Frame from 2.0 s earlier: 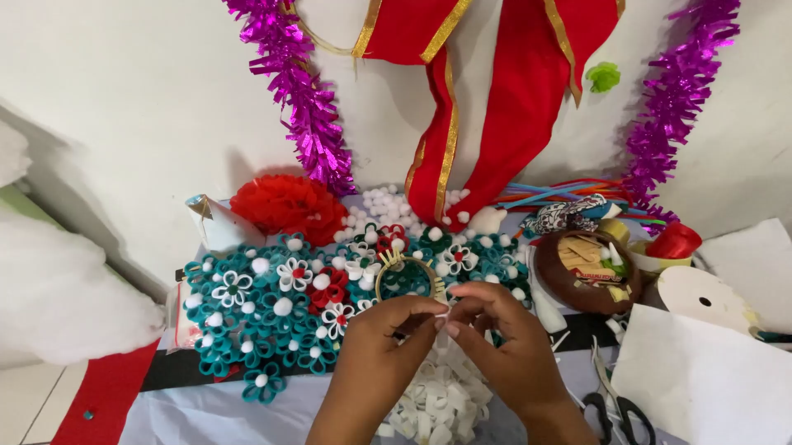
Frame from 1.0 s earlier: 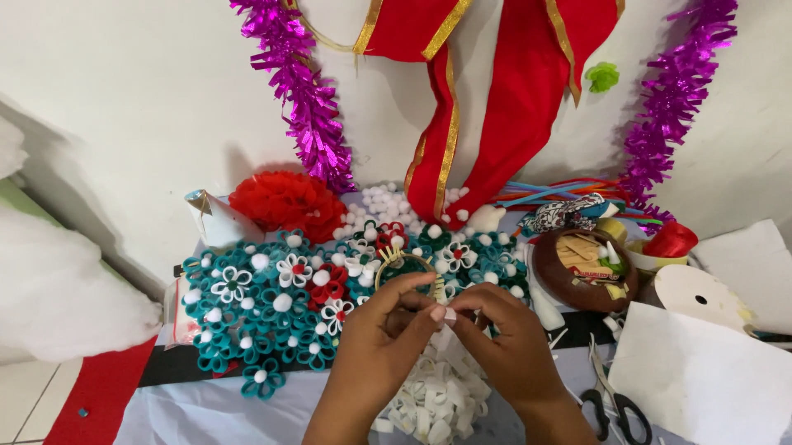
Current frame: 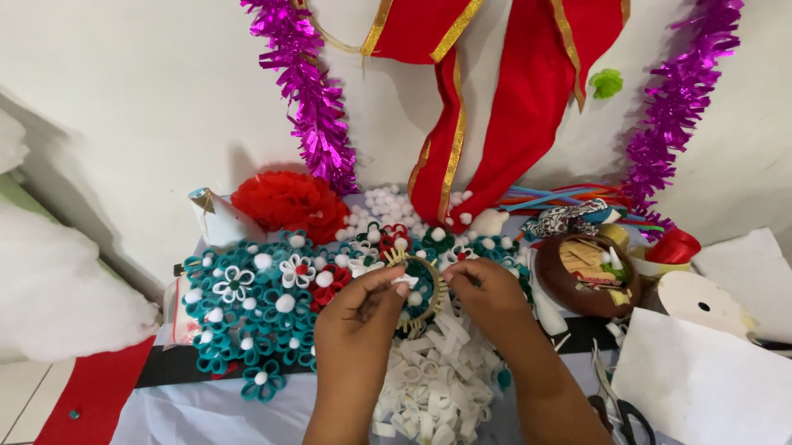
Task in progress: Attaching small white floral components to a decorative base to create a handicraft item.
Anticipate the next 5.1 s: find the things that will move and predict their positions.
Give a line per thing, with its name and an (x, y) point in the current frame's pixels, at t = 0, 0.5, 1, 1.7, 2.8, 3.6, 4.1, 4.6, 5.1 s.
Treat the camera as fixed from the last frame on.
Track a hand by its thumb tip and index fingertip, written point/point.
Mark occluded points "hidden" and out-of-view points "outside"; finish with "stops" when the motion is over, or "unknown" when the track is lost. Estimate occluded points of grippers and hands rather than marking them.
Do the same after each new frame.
white felt loop: (406, 281) (409, 285) (397, 292) (431, 293) (467, 310) (466, 312) (462, 308) (466, 307) (470, 305)
left hand: (403, 286)/(405, 267) (404, 286)/(404, 273) (386, 291)/(391, 277) (426, 295)/(424, 272) (466, 320)/(463, 287) (460, 308)/(457, 277) (459, 304)/(452, 273) (465, 307)/(461, 281) (461, 303)/(462, 281)
right hand: (452, 273)/(441, 279) (450, 274)/(444, 282) (459, 271)/(448, 277) (483, 279)/(479, 261) (492, 315)/(505, 276) (487, 317)/(491, 299) (474, 309)/(470, 309) (476, 308)/(474, 308) (484, 306)/(486, 304)

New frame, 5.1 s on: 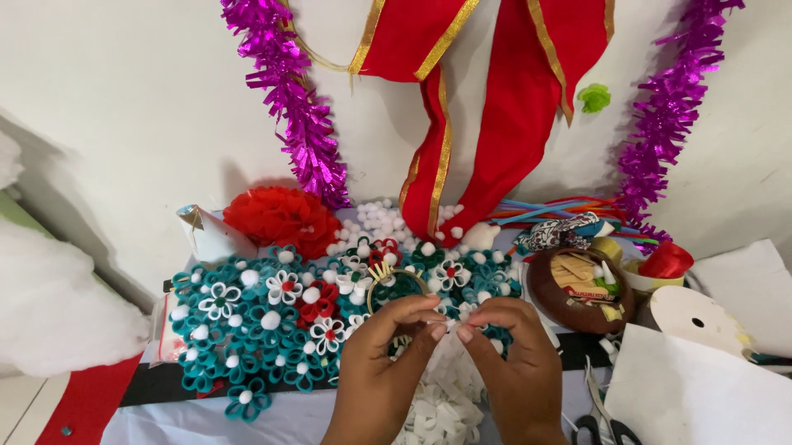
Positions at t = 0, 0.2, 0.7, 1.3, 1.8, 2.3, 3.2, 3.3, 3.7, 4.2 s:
white felt loop: hidden hidden hidden hidden hidden (438, 340) (445, 322) (447, 321) (451, 325) (447, 331)
left hand: (439, 323)/(441, 299) (442, 325)/(444, 301) (444, 325)/(444, 299) (435, 323)/(438, 294) (383, 304)/(392, 282) (408, 310)/(423, 295) (444, 332)/(441, 278) (450, 335)/(446, 278) (450, 332)/(446, 279) (447, 337)/(458, 286)
right hand: (465, 324)/(468, 323) (460, 323)/(458, 320) (457, 329)/(452, 322) (458, 323)/(455, 328) (434, 360)/(420, 350) (456, 342)/(442, 346) (461, 325)/(467, 300) (457, 327)/(469, 296) (462, 328)/(476, 296) (461, 327)/(472, 290)

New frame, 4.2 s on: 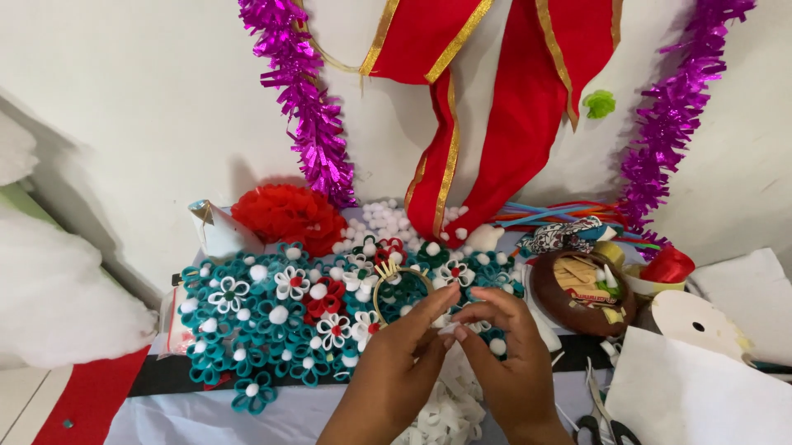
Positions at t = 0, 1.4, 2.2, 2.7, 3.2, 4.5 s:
white felt loop: (448, 329) (405, 302) (434, 318) (436, 320) (440, 316) (440, 324)
left hand: (448, 334)/(459, 285) (400, 304)/(394, 265) (429, 321)/(434, 278) (429, 319)/(436, 276) (432, 316)/(431, 276) (433, 319)/(442, 286)
right hand: (461, 325)/(473, 289) (451, 297)/(444, 297) (448, 313)/(441, 315) (448, 314)/(436, 300) (446, 318)/(441, 323) (449, 322)/(442, 318)

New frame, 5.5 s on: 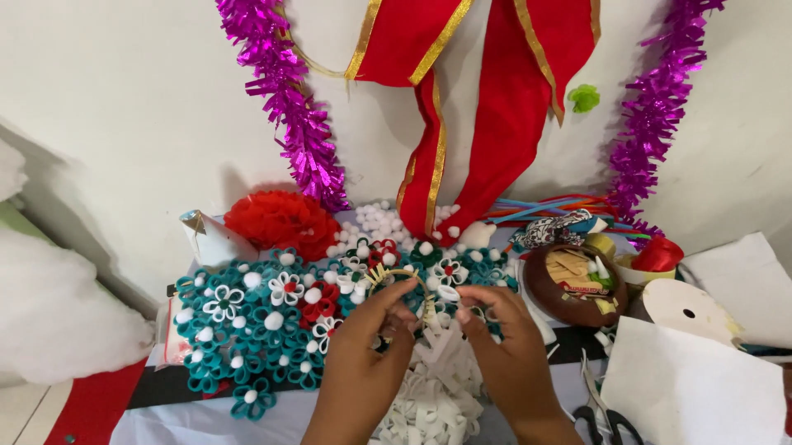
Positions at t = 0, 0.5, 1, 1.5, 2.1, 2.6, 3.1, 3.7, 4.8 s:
left hand: (405, 320)/(418, 277) (366, 305)/(378, 277) (390, 312)/(397, 285) (380, 305)/(397, 292) (380, 304)/(381, 282) (387, 305)/(389, 287) (388, 304)/(386, 286) (402, 303)/(397, 289) (407, 306)/(407, 291)
right hand: (462, 307)/(456, 289) (428, 376)/(421, 354) (470, 307)/(459, 301) (449, 280)/(439, 271) (433, 304)/(431, 315) (434, 301)/(436, 316) (446, 296)/(438, 306) (424, 320)/(423, 328) (422, 308)/(422, 315)

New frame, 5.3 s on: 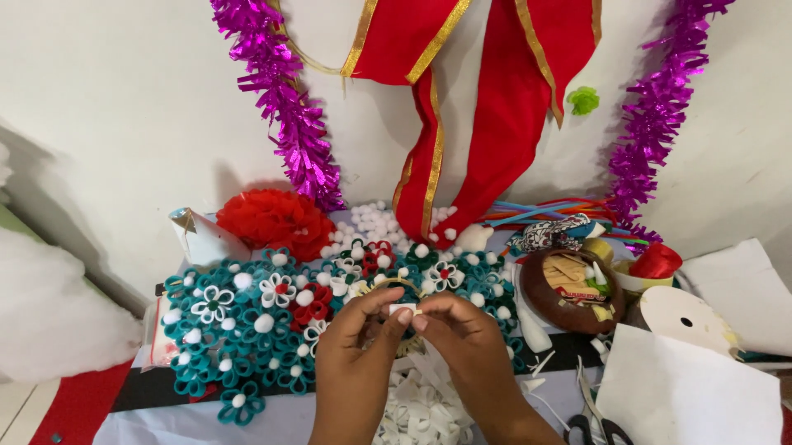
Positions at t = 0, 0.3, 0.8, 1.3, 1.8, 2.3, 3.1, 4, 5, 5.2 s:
left hand: (403, 309)/(404, 289) (405, 310)/(401, 287) (404, 306)/(403, 288) (407, 309)/(407, 291) (409, 312)/(411, 298) (416, 315)/(419, 303) (418, 333)/(423, 291) (428, 332)/(423, 291) (417, 326)/(406, 289) (423, 336)/(412, 297)
right hand: (417, 315)/(414, 319) (418, 315)/(415, 321) (435, 308)/(437, 303) (430, 314)/(430, 311) (425, 316)/(422, 306) (423, 315)/(414, 306) (450, 311)/(444, 320) (438, 322)/(435, 329) (435, 319)/(423, 312) (434, 319)/(421, 304)

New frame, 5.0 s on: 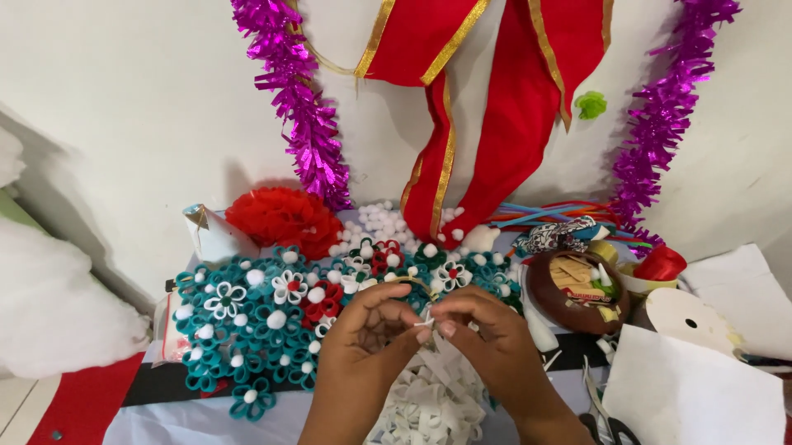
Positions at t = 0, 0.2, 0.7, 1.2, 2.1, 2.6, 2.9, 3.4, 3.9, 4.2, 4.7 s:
white felt loop: (426, 321) (430, 327) (433, 312) (436, 318) (426, 323) (399, 311) (401, 312) (406, 315) (416, 323) (416, 324) (416, 316)
left hand: (425, 327)/(413, 290) (431, 336)/(420, 298) (428, 324)/(422, 290) (430, 328)/(431, 313) (429, 326)/(430, 298) (402, 312)/(398, 286) (403, 311)/(402, 284) (409, 315)/(407, 286) (418, 320)/(414, 287) (419, 323)/(417, 289) (418, 317)/(415, 290)
right hand: (442, 320)/(430, 313) (442, 321)/(428, 306) (451, 308)/(450, 315) (445, 314)/(445, 323) (441, 320)/(436, 322) (442, 305)/(434, 318) (445, 302)/(438, 313) (445, 310)/(443, 313) (430, 319)/(428, 327) (431, 315)/(426, 325) (429, 318)/(426, 313)

